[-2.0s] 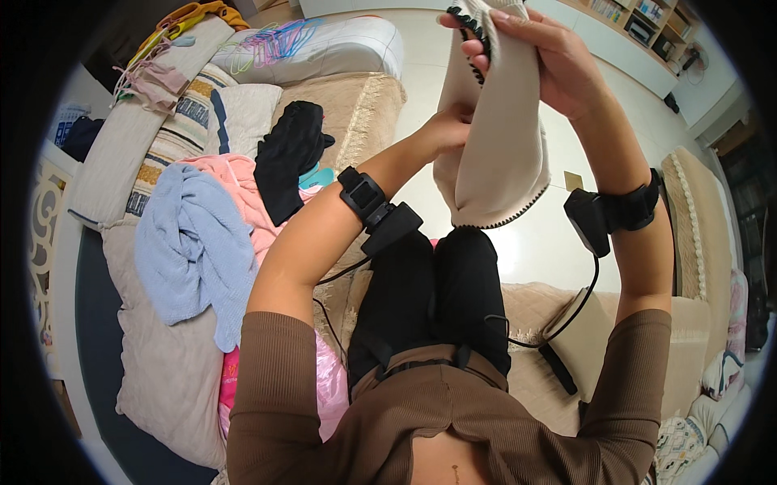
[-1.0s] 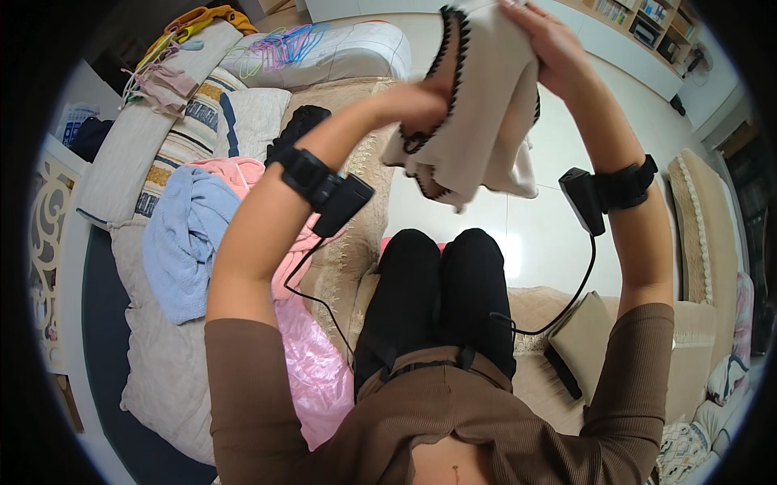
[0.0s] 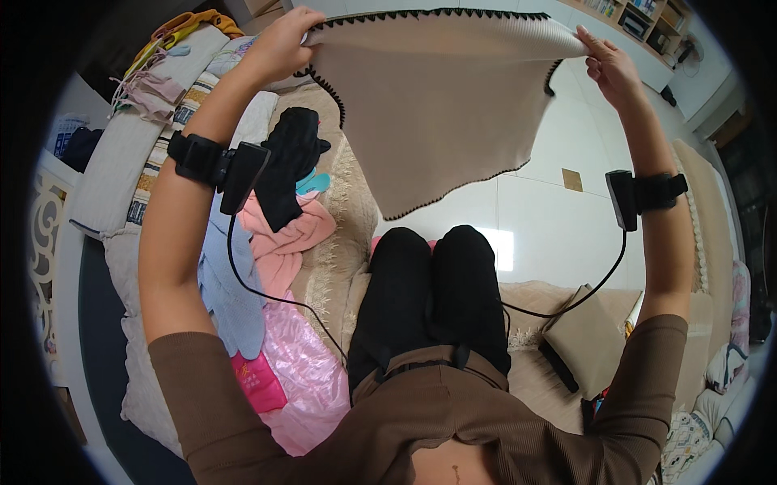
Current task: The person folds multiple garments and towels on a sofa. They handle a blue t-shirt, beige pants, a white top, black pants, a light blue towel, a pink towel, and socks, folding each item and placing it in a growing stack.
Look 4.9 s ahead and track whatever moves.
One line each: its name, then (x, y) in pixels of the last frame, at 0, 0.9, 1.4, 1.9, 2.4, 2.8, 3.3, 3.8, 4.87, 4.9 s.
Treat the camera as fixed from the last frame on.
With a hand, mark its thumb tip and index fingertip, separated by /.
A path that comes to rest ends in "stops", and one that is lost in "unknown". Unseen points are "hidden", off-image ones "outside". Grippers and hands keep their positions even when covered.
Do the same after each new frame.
white top with black trim: (443, 103) (426, 110) (437, 312) (437, 280) (434, 274) (401, 268) (499, 259) (619, 303) (601, 351) (601, 350)
left hand: (317, 39)/(323, 20) (326, 96)/(329, 78) (340, 357)/(369, 360) (370, 302)/(359, 298) (370, 304)/(380, 287) (373, 299)/(386, 276) (412, 260)/(428, 233) (538, 251)/(539, 255) (573, 342)/(586, 301) (572, 339)/(585, 300)
right hand: (582, 31)/(577, 43) (596, 92)/(593, 79) (568, 338)/(566, 330) (508, 285)/(519, 287) (522, 288)/(520, 277) (377, 322)/(381, 290) (487, 267)/(448, 289) (632, 279)/(637, 262) (608, 374)/(622, 372) (611, 375)/(626, 373)

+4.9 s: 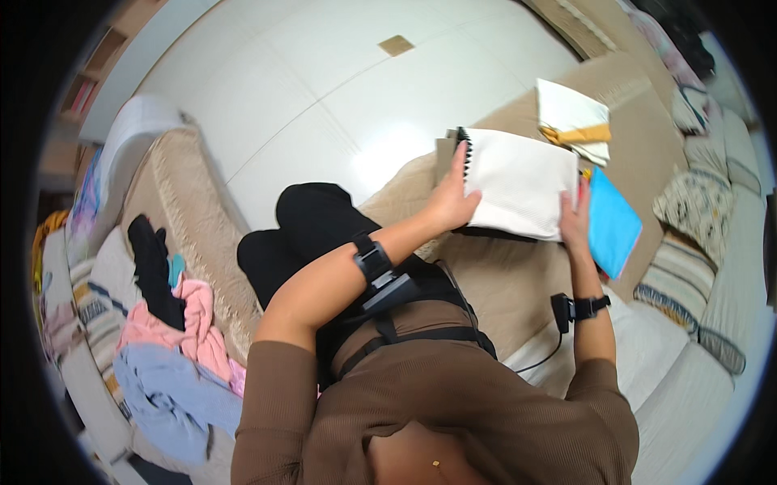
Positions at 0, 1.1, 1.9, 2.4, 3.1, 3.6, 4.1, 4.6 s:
white top with black trim: (518, 184) (390, 234) stops
black short pants: (153, 269) (154, 269) (188, 234) (168, 179) (158, 119) (170, 135) (174, 163) (178, 161)
left hand: (480, 195)/(459, 145) (170, 305)/(168, 315) (194, 270)/(158, 254) (119, 175)/(125, 162) (79, 157)/(68, 148) (99, 178)/(94, 163) (103, 208)/(91, 203) (125, 204)/(115, 187)
right hand: (566, 193)/(583, 180) (249, 246)/(237, 228) (170, 214)/(168, 213) (144, 111)/(142, 107) (137, 8)/outside (188, 22)/(162, 36) (199, 23)/(183, 34) (206, 15)/(194, 20)

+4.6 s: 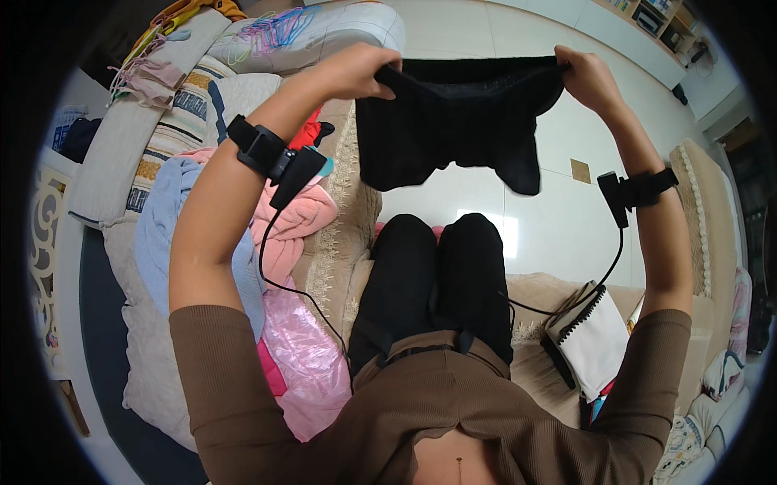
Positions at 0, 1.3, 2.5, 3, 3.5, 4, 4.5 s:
black short pants: (452, 124) (472, 132) (444, 272) (446, 295) (451, 267) (466, 249) (650, 408)
left hand: (387, 94)/(392, 72) (482, 33)/(468, 26) (408, 301)/(409, 278) (389, 333)/(403, 314) (404, 263)/(388, 250) (444, 224)/(457, 239) (649, 395)/(655, 387)
right hand: (570, 71)/(562, 62) (569, 42)/(524, 32) (482, 328)/(485, 301) (493, 347)/(487, 331) (494, 252)/(517, 251) (499, 242)/(507, 233) (661, 430)/(665, 421)

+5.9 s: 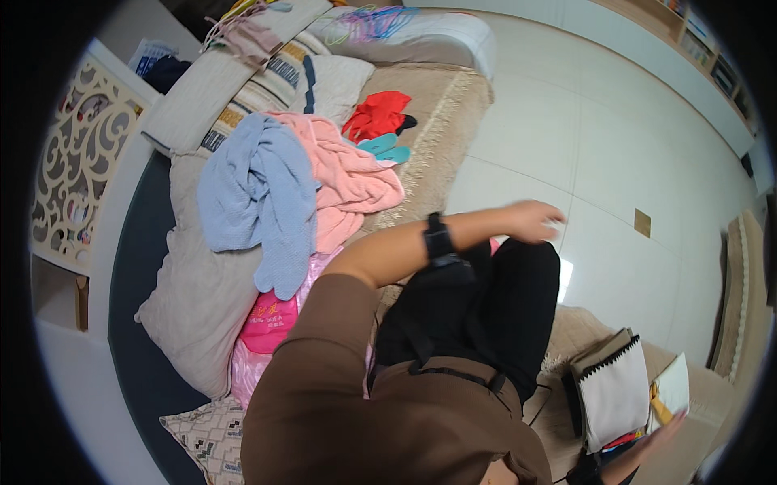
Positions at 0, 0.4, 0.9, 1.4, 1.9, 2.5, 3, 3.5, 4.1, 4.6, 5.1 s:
light blue towel: (259, 194) (259, 194) (270, 198) (213, 154) (416, 240) (413, 254) (395, 253) (368, 258) (416, 166) (526, 77) (563, 133)
left hand: (552, 240)/(560, 226) (344, 186)/(334, 166) (234, 195)/(214, 187) (123, 121)/(123, 111) (330, 206)/(343, 203) (368, 232)/(388, 241) (331, 269)/(350, 257) (278, 258)/(302, 226) outside unknown
right hand: (677, 413)/(685, 405) (526, 189)/(521, 177) (488, 177)/(481, 174) (420, 139)/(418, 135) (449, 162)/(429, 151) (453, 193)/(467, 208) (433, 199)/(438, 219) (410, 222)/(395, 227) (521, 160)/(502, 149) (661, 79)/(637, 91) unknown

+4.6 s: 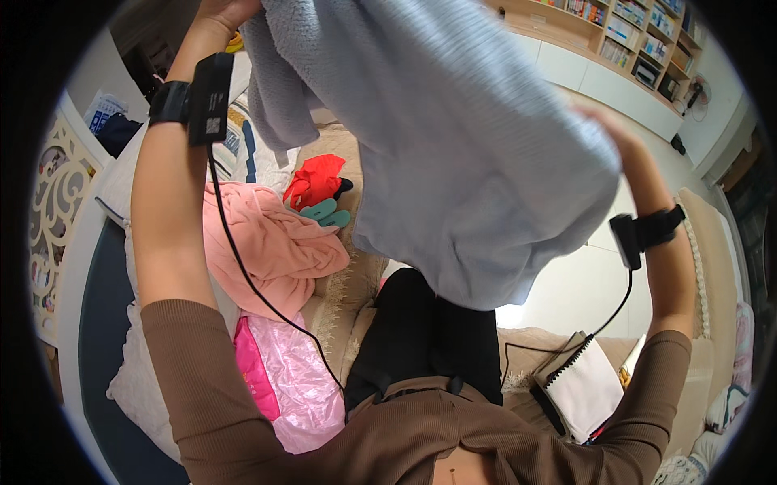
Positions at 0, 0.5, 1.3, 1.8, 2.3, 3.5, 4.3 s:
light blue towel: (449, 145) (485, 185) (477, 146) (442, 135) (428, 142) (425, 119) (419, 112)
left hand: outside (362, 51)/(374, 63) (266, 16)/(270, 7) outside (161, 36)/(171, 30) (168, 26)/(170, 27) (175, 57)/(180, 44)
right hand: (571, 116)/(550, 130) (649, 59)/(630, 51) (686, 63)/(680, 59) unknown

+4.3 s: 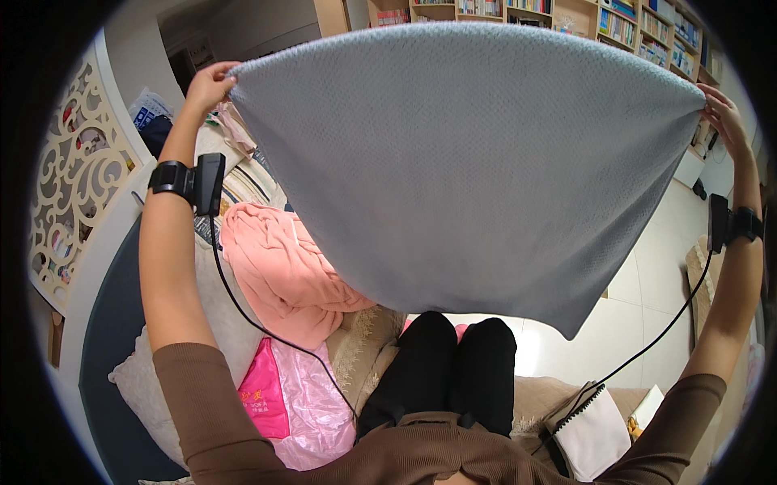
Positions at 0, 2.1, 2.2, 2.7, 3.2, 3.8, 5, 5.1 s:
light blue towel: (461, 170) (526, 198) (527, 216) (556, 257) (536, 238) (496, 186) (464, 419) (453, 438)
left hand: (233, 78)/(238, 66) (258, 112)/(255, 109) (272, 107)/(275, 103) (563, 42)/(568, 28) (529, 57)/(522, 70) (373, 33)/(385, 56) (281, 411)/(294, 403) (291, 416)/(304, 410)

